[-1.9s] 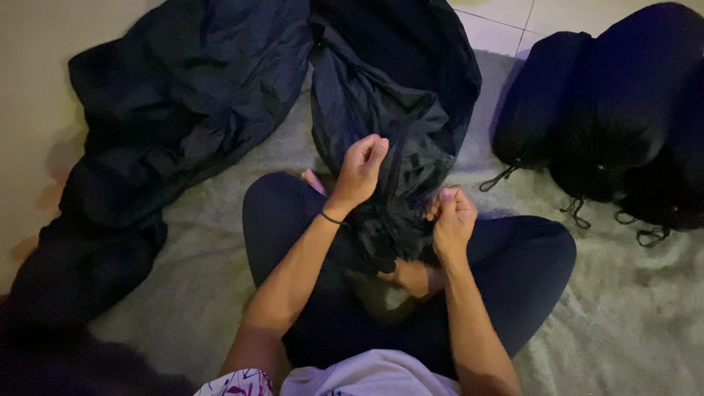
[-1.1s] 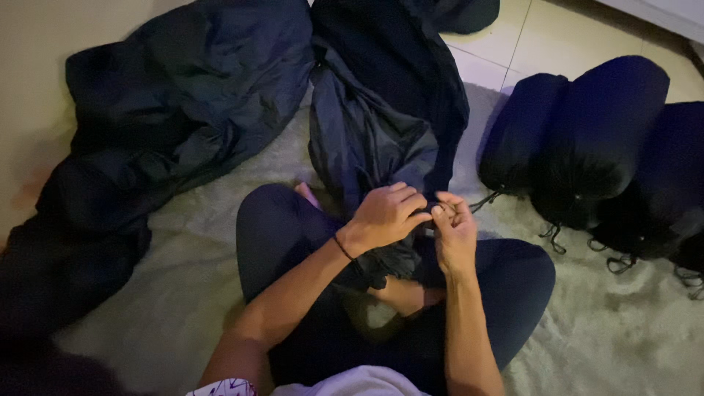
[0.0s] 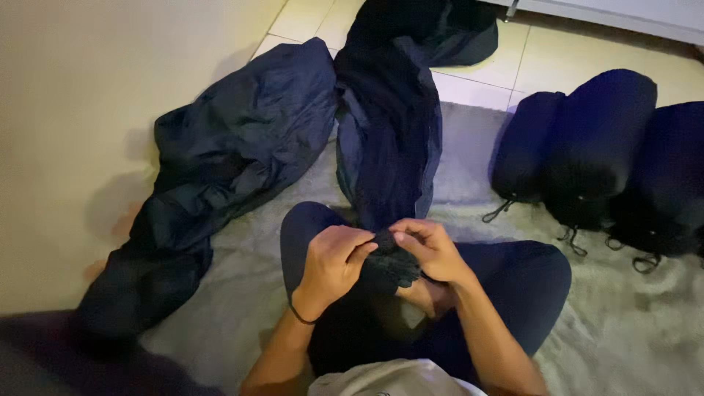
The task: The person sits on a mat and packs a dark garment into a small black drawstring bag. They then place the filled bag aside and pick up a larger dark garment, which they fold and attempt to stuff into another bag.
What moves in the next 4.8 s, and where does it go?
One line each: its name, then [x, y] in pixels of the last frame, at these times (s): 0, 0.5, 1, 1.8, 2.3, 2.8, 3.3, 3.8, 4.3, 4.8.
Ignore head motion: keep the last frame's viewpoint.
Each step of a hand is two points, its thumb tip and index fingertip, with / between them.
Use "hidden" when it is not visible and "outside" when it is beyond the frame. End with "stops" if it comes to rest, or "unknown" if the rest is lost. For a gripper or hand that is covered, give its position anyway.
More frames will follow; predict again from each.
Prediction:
dark nylon garment: [391, 143] [396, 115] [375, 168] [399, 193] [442, 127] [492, 137] [445, 179] [442, 188] [443, 192] [438, 202]
left hand: [376, 248]/[372, 243] [404, 236]/[394, 238] [150, 260]/[137, 250] [302, 255]/[272, 268] [341, 203]/[310, 220] [401, 206]/[398, 186] [409, 238]/[386, 251] [384, 290]/[364, 297] [377, 281]/[366, 284] [476, 165]/[475, 150]
right hand: [396, 240]/[391, 244] [411, 225]/[411, 232] [482, 137]/[481, 142] [458, 159]/[463, 168] outside [514, 152]/[519, 159] [453, 154]/[458, 154] [548, 75]/[561, 72] [551, 108]/[551, 113] [479, 179]/[483, 118]

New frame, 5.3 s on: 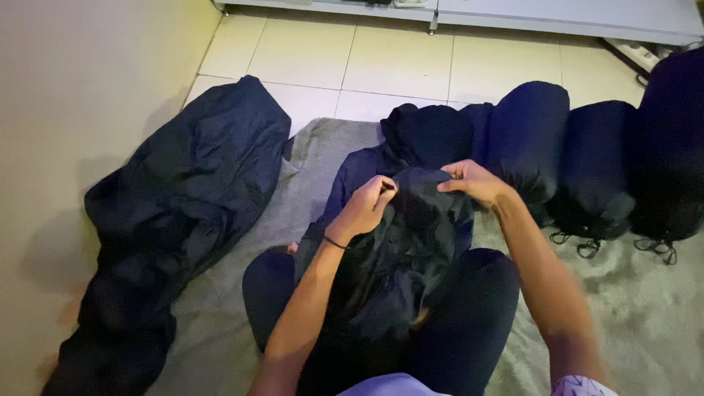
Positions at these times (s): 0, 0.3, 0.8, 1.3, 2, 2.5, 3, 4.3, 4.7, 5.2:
dark nylon garment: [396, 231] [395, 237] [392, 239] [394, 179] [383, 173] [377, 170] [383, 176] [383, 193] stops
left hand: [394, 191]/[396, 191] [418, 199]/[412, 207] [418, 210]/[404, 197] [304, 208]/[300, 213] [367, 293]/[352, 298] [358, 301]/[357, 303] [339, 276]/[353, 258] [371, 279]/[359, 279] [368, 276]/[373, 284] [371, 277]/[371, 288]
right hand: [434, 196]/[435, 193] [436, 197]/[434, 195] [424, 220]/[418, 214] [498, 15]/[501, 6] [372, 257]/[367, 257] [378, 245]/[376, 245] [377, 231]/[369, 236] [381, 286]/[390, 300] [374, 306]/[393, 316] [372, 309]/[393, 319]

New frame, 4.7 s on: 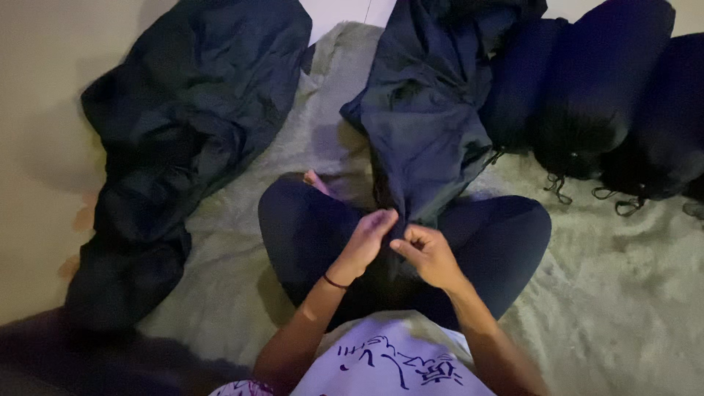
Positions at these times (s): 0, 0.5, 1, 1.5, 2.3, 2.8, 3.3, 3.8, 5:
dark nylon garment: [424, 121] [423, 120] [423, 121] [423, 124] [424, 124] [422, 125] [422, 127] [419, 126] [415, 136]
left hand: [391, 215]/[394, 224] [394, 217]/[391, 227] [404, 225]/[395, 240] [382, 202]/[391, 222] [394, 216]/[401, 232] [408, 201]/[407, 214] [398, 202]/[394, 226] [404, 191]/[400, 203] [390, 199]/[381, 228]
right hand: [395, 247]/[414, 259] [394, 251]/[414, 262] [416, 216]/[418, 238] [434, 216]/[436, 240] [428, 209]/[433, 233] [413, 233]/[423, 253] [425, 210]/[427, 223] [418, 226]/[429, 246] [435, 204]/[439, 228]

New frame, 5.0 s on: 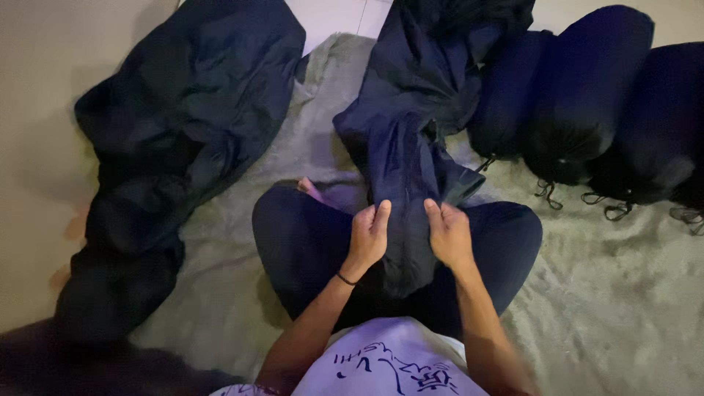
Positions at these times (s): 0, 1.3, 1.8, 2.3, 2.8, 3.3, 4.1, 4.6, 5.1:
left hand: [385, 206]/[377, 235] [387, 205]/[390, 223] [404, 195]/[397, 207] [386, 201]/[382, 227] [385, 220]/[374, 225] [380, 197]/[375, 216] [388, 210]/[378, 219] [383, 192]/[381, 212] [372, 215]/[368, 238]
right hand: [430, 210]/[435, 234] [422, 208]/[428, 233] [424, 217]/[423, 238] [442, 211]/[426, 221] [427, 211]/[418, 228] [423, 224]/[423, 246] [421, 214]/[424, 232] [419, 216]/[423, 236] [423, 209]/[424, 224]

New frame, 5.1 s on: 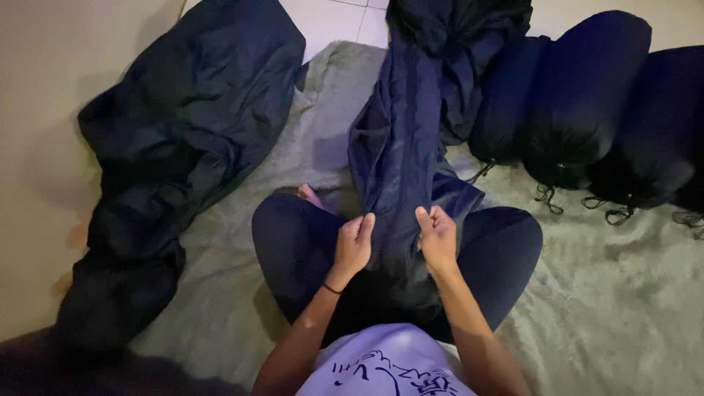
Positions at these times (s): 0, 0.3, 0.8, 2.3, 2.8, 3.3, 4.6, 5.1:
left hand: [370, 220]/[366, 242] [375, 206]/[360, 195] [376, 202]/[373, 211] [382, 196]/[376, 211] [394, 219]/[372, 230] [381, 190]/[374, 212] [390, 202]/[385, 213] [405, 218]/[383, 213]
right hand: [420, 213]/[422, 228] [417, 223]/[421, 246] [414, 233]/[432, 256] [409, 236]/[417, 260] [426, 198]/[421, 221] [435, 211]/[434, 239] [425, 213]/[428, 238] [429, 188]/[427, 206]

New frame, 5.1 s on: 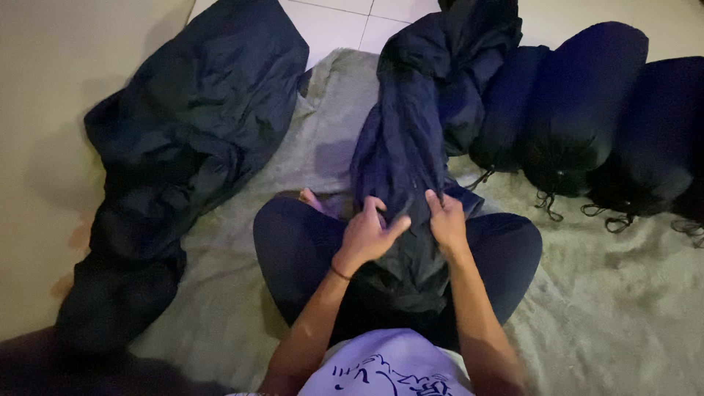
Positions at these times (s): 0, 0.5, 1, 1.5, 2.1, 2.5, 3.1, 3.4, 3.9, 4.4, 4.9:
left hand: [405, 223]/[384, 218] [374, 189]/[379, 199] [388, 213]/[385, 224] [391, 189]/[384, 210] [359, 201]/[362, 217] [346, 236]/[339, 236] [370, 186]/[367, 193] [375, 188]/[363, 181] [379, 187]/[373, 192] [375, 180]/[375, 190] [374, 187]/[366, 190]
right hand: [430, 194]/[427, 212] [427, 215]/[437, 239] [416, 194]/[421, 207] [448, 218]/[441, 231] [472, 221]/[464, 243] [460, 237]/[470, 261] [422, 200]/[439, 214] [458, 186]/[453, 207] [463, 186]/[458, 213] [461, 200]/[456, 226] [472, 201]/[464, 222]

